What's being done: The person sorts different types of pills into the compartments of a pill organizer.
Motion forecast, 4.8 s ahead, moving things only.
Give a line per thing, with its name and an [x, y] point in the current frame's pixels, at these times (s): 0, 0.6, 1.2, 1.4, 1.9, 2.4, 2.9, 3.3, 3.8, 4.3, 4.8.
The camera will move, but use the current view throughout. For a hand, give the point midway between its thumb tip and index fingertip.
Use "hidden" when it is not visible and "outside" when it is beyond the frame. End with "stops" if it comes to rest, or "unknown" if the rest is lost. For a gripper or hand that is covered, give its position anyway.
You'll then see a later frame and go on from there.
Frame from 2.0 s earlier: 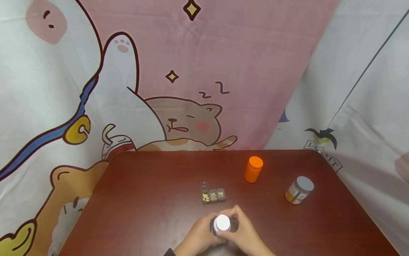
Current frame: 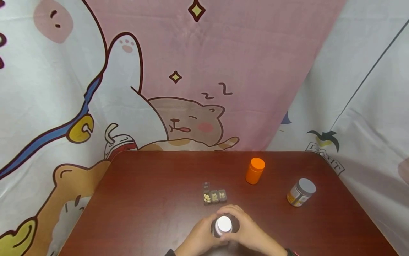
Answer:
small white pill bottle with white cap: [223, 227] [223, 227] [223, 227] [222, 226] [223, 226] [240, 215] [269, 193] [273, 190] stops
left hand: [227, 233] [225, 234] [228, 234] [228, 234] [229, 233] [222, 228] [217, 231] [217, 232] [209, 217] [204, 191] [207, 208]
right hand: [218, 228] [222, 227] [218, 228] [219, 228] [219, 227] [238, 213] [269, 190] [276, 186] [254, 191] [218, 209] [215, 210]

